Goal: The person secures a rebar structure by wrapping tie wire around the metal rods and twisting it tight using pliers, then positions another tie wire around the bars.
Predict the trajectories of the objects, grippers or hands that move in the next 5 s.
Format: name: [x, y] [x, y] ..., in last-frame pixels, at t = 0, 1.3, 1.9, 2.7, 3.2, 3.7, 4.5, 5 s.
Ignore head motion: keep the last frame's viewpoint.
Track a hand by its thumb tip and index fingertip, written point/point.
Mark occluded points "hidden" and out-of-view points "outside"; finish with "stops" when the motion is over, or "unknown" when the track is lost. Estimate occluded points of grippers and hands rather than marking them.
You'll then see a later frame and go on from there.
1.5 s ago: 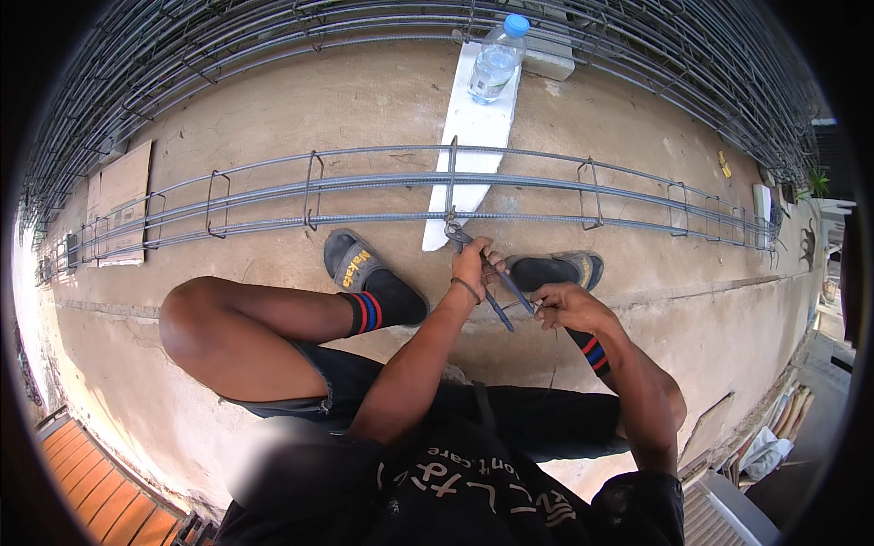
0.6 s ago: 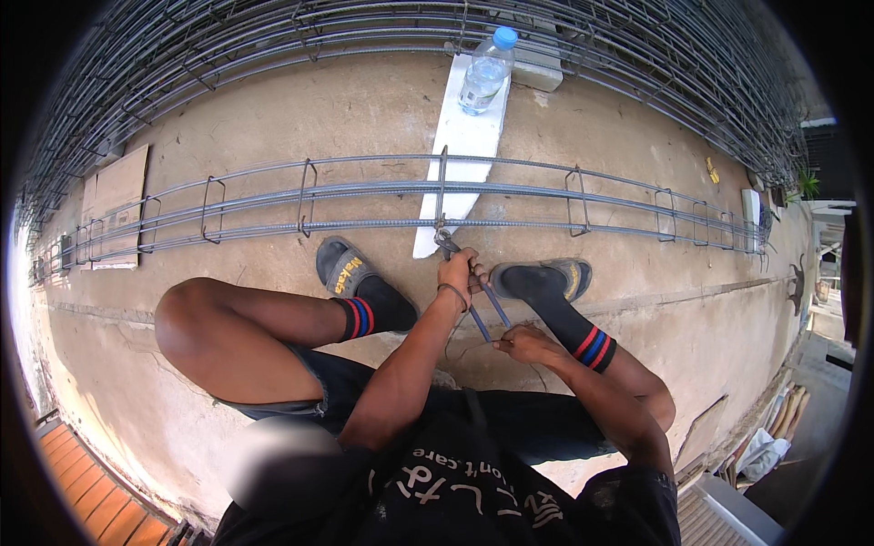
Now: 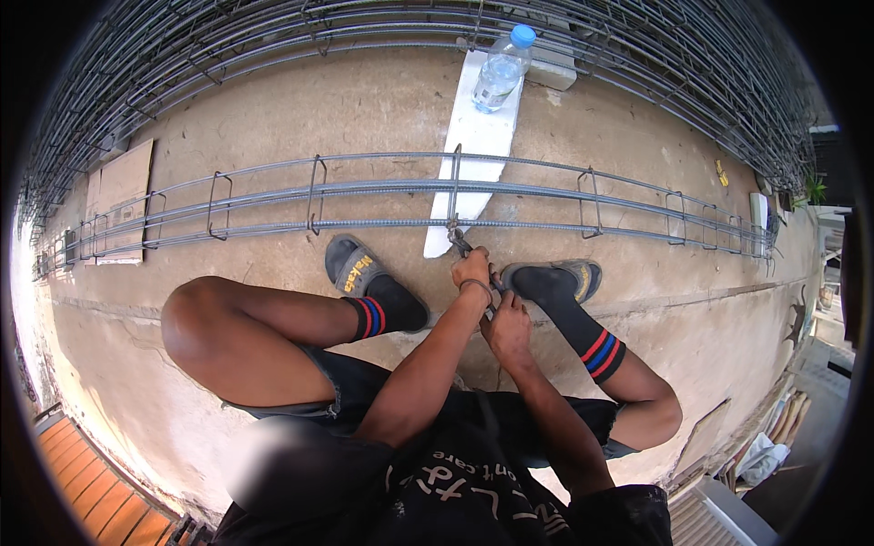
long thin tie wire: [500, 358] [506, 323] [541, 318] [531, 307] [498, 332] [614, 285] [501, 348] [543, 347]
left hand: [486, 250]/[487, 256] [484, 250]/[478, 259] [470, 226]/[495, 232] [485, 229]/[485, 244] [486, 245]/[489, 255] [481, 238]/[478, 250] [482, 245]/[478, 255] [477, 238]/[480, 245]
right hand: [483, 314]/[504, 297] [477, 311]/[474, 325] [512, 286]/[505, 305] [512, 299]/[524, 283] [482, 300]/[473, 320] [602, 282]/[593, 283] [479, 306]/[482, 316] [513, 306]/[504, 321]

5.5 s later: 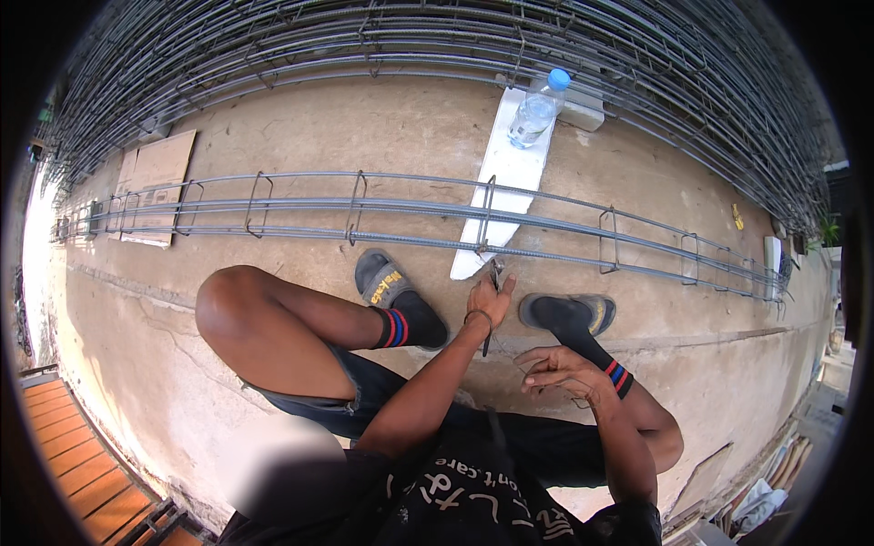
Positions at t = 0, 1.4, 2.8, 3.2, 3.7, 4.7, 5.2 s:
metal tying pliers: [492, 300] [497, 276] [517, 277] [473, 290] [493, 271] [513, 292] [512, 302]
long thin tie wire: [554, 374] [562, 331] [572, 341] [562, 359] [567, 365] [579, 368] [531, 363]
left hand: [511, 271]/[493, 280] [486, 259]/[491, 264] [497, 259]/[501, 267] [460, 267]/[464, 272] [493, 259]/[496, 269] [498, 267]/[500, 273] [479, 276]/[480, 282]
right hand: [530, 376]/[520, 368] [556, 332]/[553, 318] [569, 323]/[563, 313] [546, 332]/[542, 322] [559, 342]/[553, 333] [566, 331]/[555, 330] [536, 334]/[521, 345]

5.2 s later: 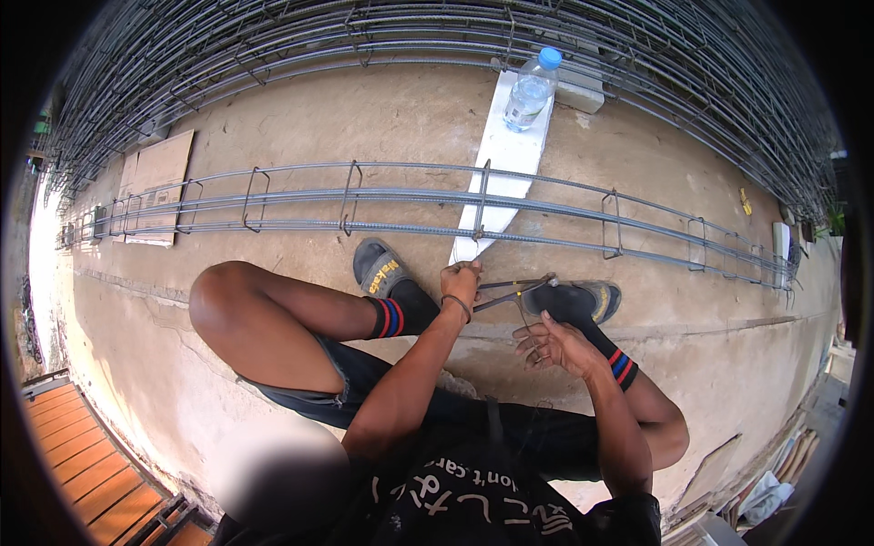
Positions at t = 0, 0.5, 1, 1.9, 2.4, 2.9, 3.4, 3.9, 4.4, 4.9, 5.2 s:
metal tying pliers: [513, 289] [493, 285] [532, 306] [504, 287] [494, 291] [492, 288] [496, 295] [491, 296] [501, 300] stops
long thin tie wire: [533, 352] [515, 335] [487, 336] [499, 338] [500, 341] [501, 343] [501, 342] [496, 342] [495, 332] [510, 343] [506, 338]
left hand: [479, 263]/[479, 270] [468, 256]/[470, 261] [478, 260]/[480, 264] [484, 261]/[487, 258] [482, 260]/[481, 256] [485, 261]/[483, 255] [484, 262]/[484, 256] [482, 259]/[483, 258] [470, 249]/[470, 252] [483, 248]/[484, 254] [477, 257]/[474, 265]
right hand: [537, 322]/[522, 333] [490, 278]/[488, 297] [534, 307]/[535, 308] [512, 293]/[507, 288] [510, 299]/[508, 282] [511, 302]/[510, 280] [498, 305]/[516, 312] [496, 294]/[503, 309] [500, 300]/[515, 280] [509, 300]/[516, 290] [512, 301]/[519, 290]

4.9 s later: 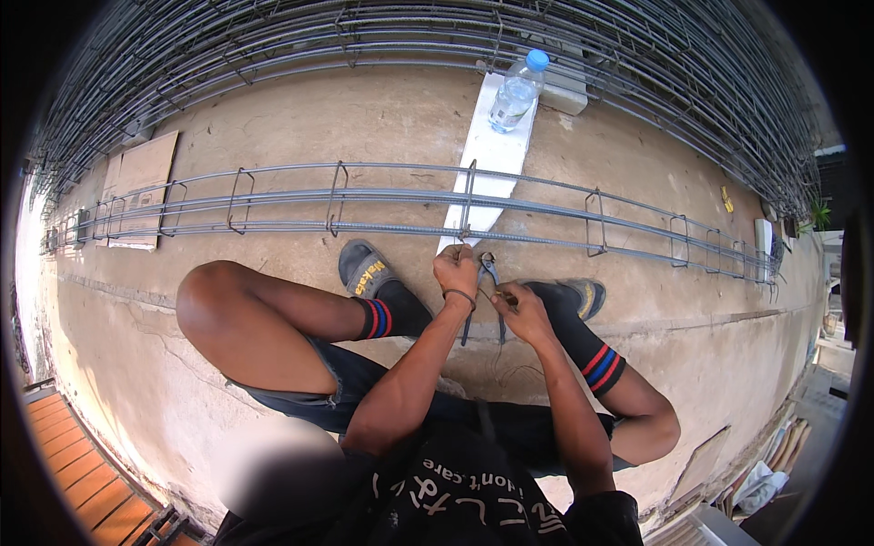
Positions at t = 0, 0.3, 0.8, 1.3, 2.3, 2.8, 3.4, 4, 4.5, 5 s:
long thin tie wire: [497, 341] [493, 337] [523, 350] [502, 292] [589, 303] [553, 341] [561, 317] [692, 297] [710, 307] [714, 287]
left hand: [467, 247]/[468, 253] [461, 257]/[458, 264] [494, 232]/[491, 243] [467, 190]/[496, 191] [524, 229]/[532, 243] [510, 227]/[517, 237] [546, 262]/[545, 272] [593, 215]/[585, 218] [478, 186]/[449, 197] [477, 194]/[446, 198]
right hand: [495, 298]/[501, 288] [498, 299]/[504, 288] [499, 295]/[501, 278] [499, 291]/[485, 299] [590, 320]/[591, 320] [544, 341]/[529, 344] [570, 335]/[561, 319] [662, 282]/[657, 271] [673, 270]/[668, 264] [667, 264]/[660, 255]

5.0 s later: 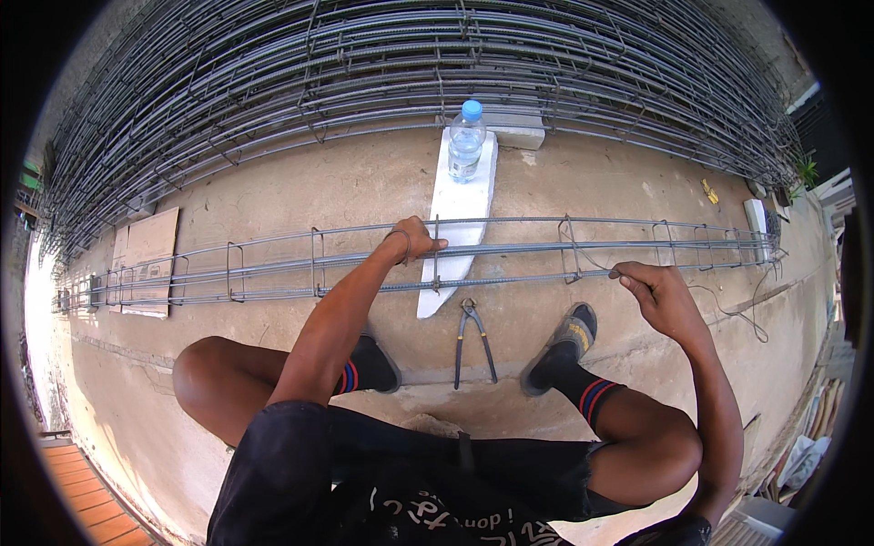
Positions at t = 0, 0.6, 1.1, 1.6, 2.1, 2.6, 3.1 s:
long thin tie wire: [683, 287] [646, 292] [627, 259] [640, 271] [647, 279] [628, 277] [621, 277]
left hand: [447, 246]/[419, 255] [439, 244]/[415, 253] [419, 213]/[402, 224] [430, 216]/[404, 225] stops
right hand: [627, 277]/[619, 269] [613, 259]/[608, 256] [616, 246]/[610, 245] [627, 257]/[620, 257] [631, 260]/[623, 256] [624, 273]/[614, 267] [613, 273]/[601, 266]

